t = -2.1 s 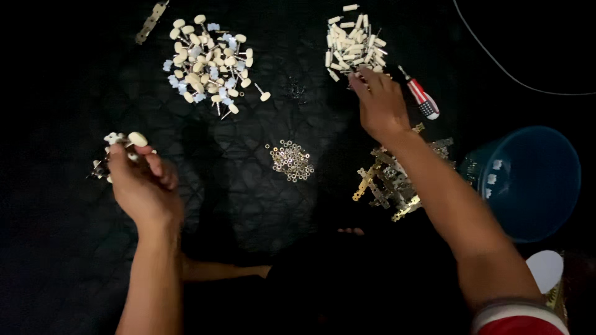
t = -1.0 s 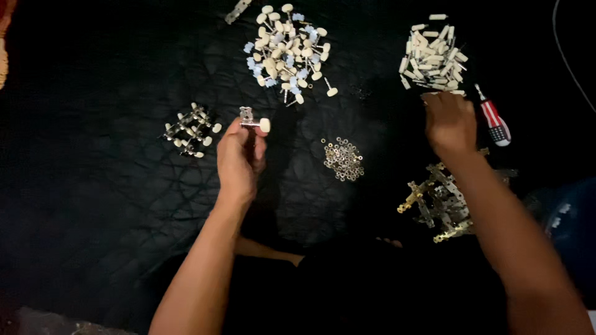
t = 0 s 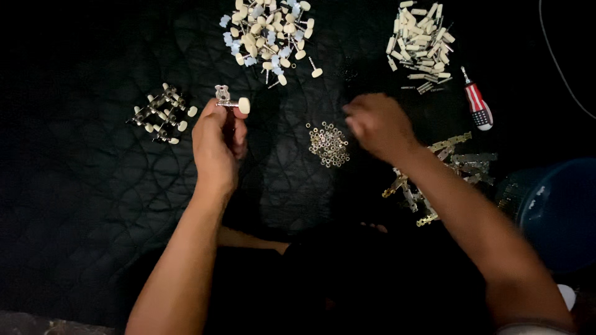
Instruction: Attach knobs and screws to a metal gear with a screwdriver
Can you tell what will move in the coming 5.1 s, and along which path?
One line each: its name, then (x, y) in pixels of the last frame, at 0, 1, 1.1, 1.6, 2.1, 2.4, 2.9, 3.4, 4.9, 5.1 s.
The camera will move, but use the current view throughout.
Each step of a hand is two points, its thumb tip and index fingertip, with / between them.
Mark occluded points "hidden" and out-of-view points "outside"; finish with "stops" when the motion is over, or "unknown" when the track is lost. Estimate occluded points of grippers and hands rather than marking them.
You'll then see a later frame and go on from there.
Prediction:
metal tuning peg with cream knob: (231, 101) (243, 102) (250, 105) (301, 172) (313, 165) (314, 165) (315, 175) (320, 178) (179, 194) (187, 200)
small round metal gear: hidden (331, 125) (333, 117) (305, 185) (317, 165) (320, 162) (322, 169) (324, 165) hidden hidden
left hand: (222, 110)/(244, 116) (231, 106)/(250, 116) (240, 111)/(257, 119) (288, 171)/(299, 166) (316, 170)/(318, 152) (318, 176)/(320, 157) (316, 183)/(322, 172) (313, 175)/(321, 177) (170, 198)/(178, 199) (179, 203)/(186, 201)
right hand: (351, 117)/(353, 110) (338, 128)/(334, 127) (341, 127)/(338, 123) (312, 192)/(311, 182) (318, 169)/(319, 163) (319, 167)/(328, 163) (322, 176)/(330, 161) (331, 167)/(329, 162) (216, 248)/(232, 219) (214, 259)/(227, 220)

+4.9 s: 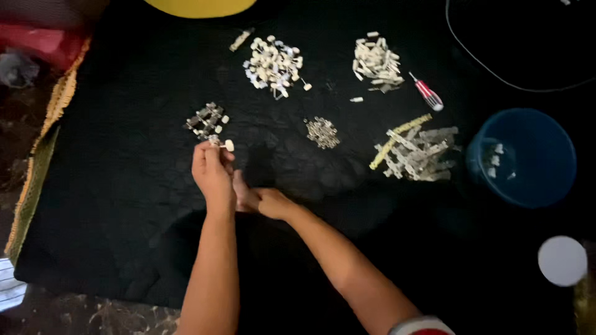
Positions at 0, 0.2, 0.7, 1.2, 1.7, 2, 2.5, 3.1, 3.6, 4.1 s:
metal tuning peg with cream knob: (220, 143) (223, 154) (222, 160) (222, 160) (230, 157) (231, 159) (244, 145) (279, 109) (288, 111) (291, 111)
left hand: (214, 147)/(219, 146) (218, 156)/(223, 155) (215, 164)/(220, 162) (216, 165)/(223, 164) (223, 160)/(229, 159) (224, 161)/(231, 160) (234, 146)/(241, 144) (272, 108)/(278, 110) (282, 113)/(286, 112) (290, 112)/(290, 110)
right hand: (241, 200)/(252, 189) (240, 207)/(248, 190) (236, 203)/(241, 189) (237, 200)/(240, 187) (234, 197)/(237, 189) (234, 197)/(238, 189) (266, 196)/(270, 187) (351, 106)/(347, 94) (355, 107)/(354, 106) (294, 100)/(295, 98)

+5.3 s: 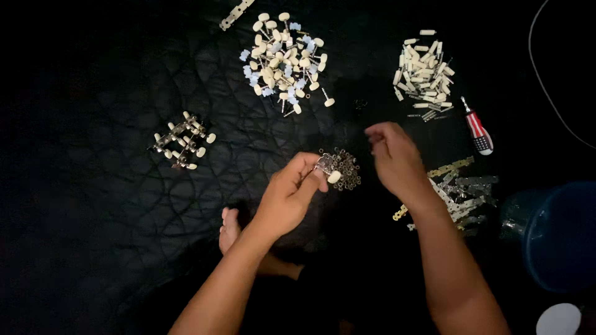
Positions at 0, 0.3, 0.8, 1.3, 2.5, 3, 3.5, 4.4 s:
metal tuning peg with cream knob: (328, 170) (329, 173) (332, 185) (328, 185) (313, 161) (324, 182) (311, 164) (322, 174)
white roller post with metal tip: hidden (356, 158) (341, 179) (336, 178) (356, 160) (330, 173) (366, 145) (368, 145)
small round metal gear: hidden hidden (377, 150) hidden hidden hidden hidden (330, 173)
left hand: (316, 171)/(328, 169) (317, 174)/(322, 169) (322, 180)/(327, 171) (317, 177)/(328, 165) (301, 158)/(314, 149) (313, 172)/(327, 165) (300, 162)/(314, 148) (317, 178)/(323, 171)
right hand: (376, 141)/(370, 133) (357, 164)/(358, 133) (341, 186)/(337, 175) (337, 187)/(337, 176) (364, 146)/(358, 143) (336, 173)/(326, 175) (370, 146)/(369, 142) (336, 177)/(330, 169)

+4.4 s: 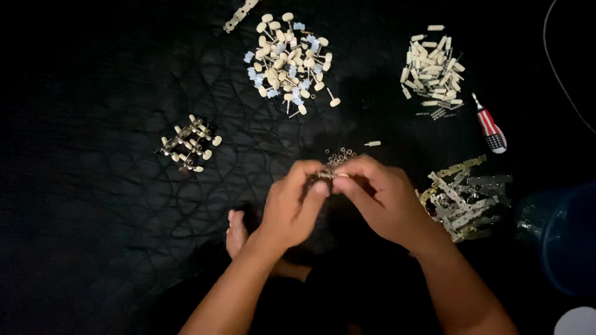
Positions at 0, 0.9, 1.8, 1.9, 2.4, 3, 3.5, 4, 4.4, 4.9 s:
metal tuning peg with cream knob: (325, 176) (330, 189) (256, 136) (255, 135) (299, 152) (296, 152) (286, 177) (283, 189) (301, 199) (316, 205)
white roller post with metal tip: (373, 143) (373, 143) (373, 143) (373, 143) (373, 143) (373, 143) (374, 141) (326, 191) (316, 197) (326, 198)
small round metal gear: (332, 175) (344, 190) (349, 167) (350, 165) (352, 154) hidden hidden (390, 138) stops
left hand: (319, 180)/(326, 172) (332, 198)/(321, 187) (256, 143)/(263, 150) (254, 141)/(260, 148) (283, 152)/(297, 162) (284, 153)/(298, 164) (281, 156)/(291, 188) (287, 172)/(294, 203) (303, 180)/(306, 211) (315, 190)/(322, 212)
right hand: (339, 178)/(333, 171) (340, 203)/(339, 175) (391, 139)/(390, 132) (392, 136)/(391, 130) (368, 154)/(364, 144) (384, 147)/(381, 133) (378, 148)/(376, 145) (333, 196)/(326, 179) (322, 203)/(315, 194) (332, 202)/(327, 190)

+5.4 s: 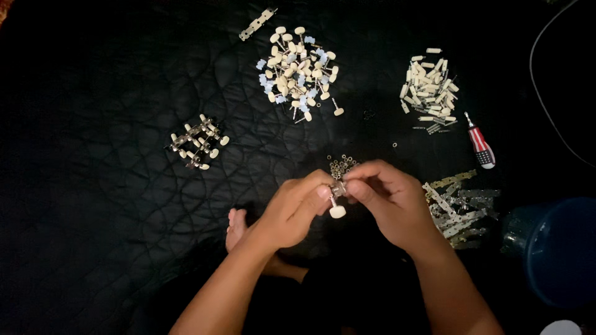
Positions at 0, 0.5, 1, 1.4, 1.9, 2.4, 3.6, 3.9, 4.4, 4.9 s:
metal tuning peg with cream knob: (336, 199) (343, 198) (343, 197) (325, 182) (295, 148) (334, 167) (335, 182) (324, 167) (328, 167) (335, 171)
white roller post with metal tip: (345, 187) (345, 178) (346, 178) (379, 140) (385, 156) (345, 165) (339, 172) (336, 168) (331, 161) (327, 154)
small round metal gear: (394, 144) (394, 144) (394, 144) (394, 144) (394, 144) (394, 144) (394, 144) (394, 144) (386, 144) (339, 163)
left hand: (326, 183)/(334, 200) (329, 187)/(339, 193) (334, 190)/(337, 192) (315, 177)/(326, 183) (280, 152)/(293, 147) (318, 167)/(328, 163) (325, 175)/(345, 162) (316, 166)/(332, 158) (320, 166)/(330, 152) (329, 176)/(335, 154)
right hand: (350, 184)/(346, 177) (353, 178)/(344, 166) (355, 179)/(345, 167) (389, 151)/(386, 142) (391, 158)/(388, 153) (352, 168)/(348, 158) (347, 172)/(350, 163) (419, 140)/(415, 135) (390, 150)/(391, 147) (344, 168)/(340, 161)

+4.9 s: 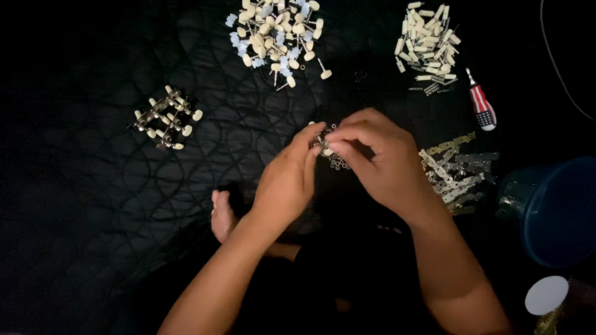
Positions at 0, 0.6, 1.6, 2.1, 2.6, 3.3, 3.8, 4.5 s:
metal tuning peg with cream knob: (323, 144) (323, 146) (315, 139) (296, 128) (298, 126) (308, 135) (335, 154) (339, 160)
small round metal gear: (324, 139) (318, 142) (308, 134) (286, 125) (281, 124) (279, 140) (325, 158) (335, 163)
tiny black screw: hidden hidden hidden hidden (356, 86) (379, 102) (358, 155) (339, 162)
left hand: (316, 150)/(322, 125) (321, 153)/(327, 126) (308, 145)/(316, 124) (286, 135)/(292, 113) (287, 134)/(292, 114) (294, 138)/(301, 118) (324, 157)/(330, 134) (335, 167)/(340, 142)
right hand: (332, 141)/(328, 133) (332, 142)/(327, 134) (371, 112)/(373, 106) (355, 137)/(352, 128) (361, 89)/(360, 83) (371, 111)/(376, 104) (364, 156)/(362, 146) (345, 168)/(342, 162)

